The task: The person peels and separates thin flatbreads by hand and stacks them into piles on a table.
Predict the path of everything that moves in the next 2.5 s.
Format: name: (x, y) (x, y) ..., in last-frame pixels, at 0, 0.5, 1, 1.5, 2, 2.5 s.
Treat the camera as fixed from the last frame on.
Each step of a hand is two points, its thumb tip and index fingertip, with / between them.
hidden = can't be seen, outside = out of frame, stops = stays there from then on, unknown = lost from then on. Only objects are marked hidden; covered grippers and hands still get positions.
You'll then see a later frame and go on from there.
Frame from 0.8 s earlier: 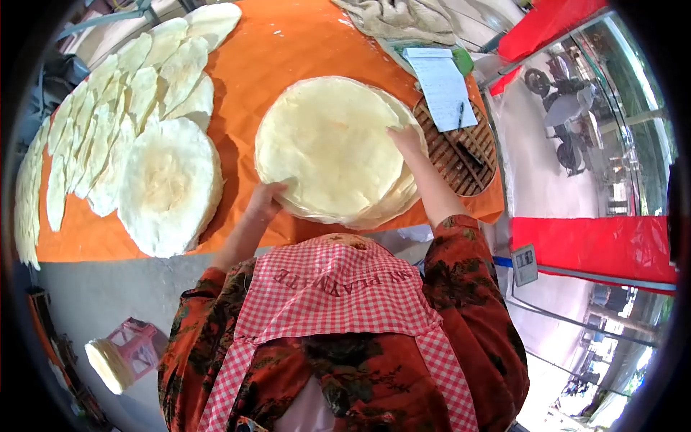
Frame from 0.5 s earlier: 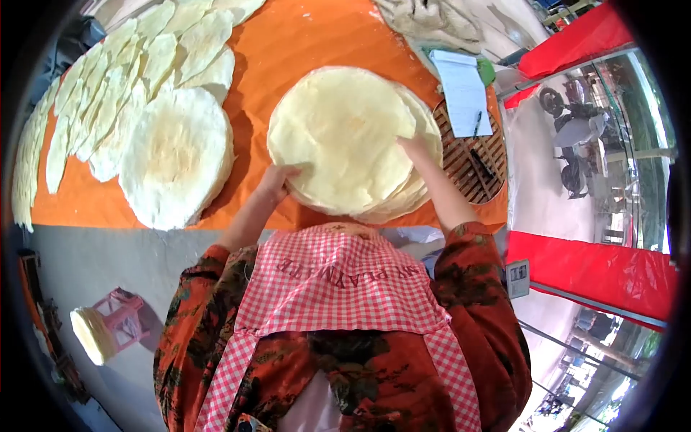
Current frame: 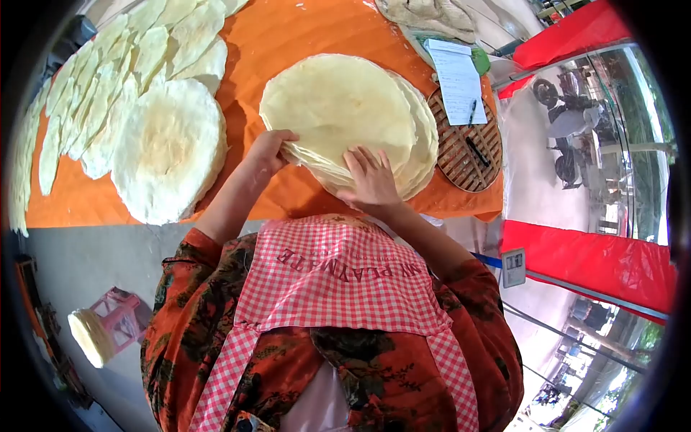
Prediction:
bunch of thin round flatbreads: (338, 114) (370, 71) (347, 138) (353, 144) (344, 134) (347, 133)
left hand: (296, 133)/(298, 133) (268, 124)/(279, 113) (289, 158)/(294, 158) (283, 151)/(290, 151) (262, 143)/(285, 142) (294, 145)/(294, 137)
right hand: (344, 186)/(350, 154) (461, 23)/(461, 2) (409, 128)/(403, 129) (405, 147)/(407, 138) (402, 138)/(402, 127) (416, 159)/(431, 157)

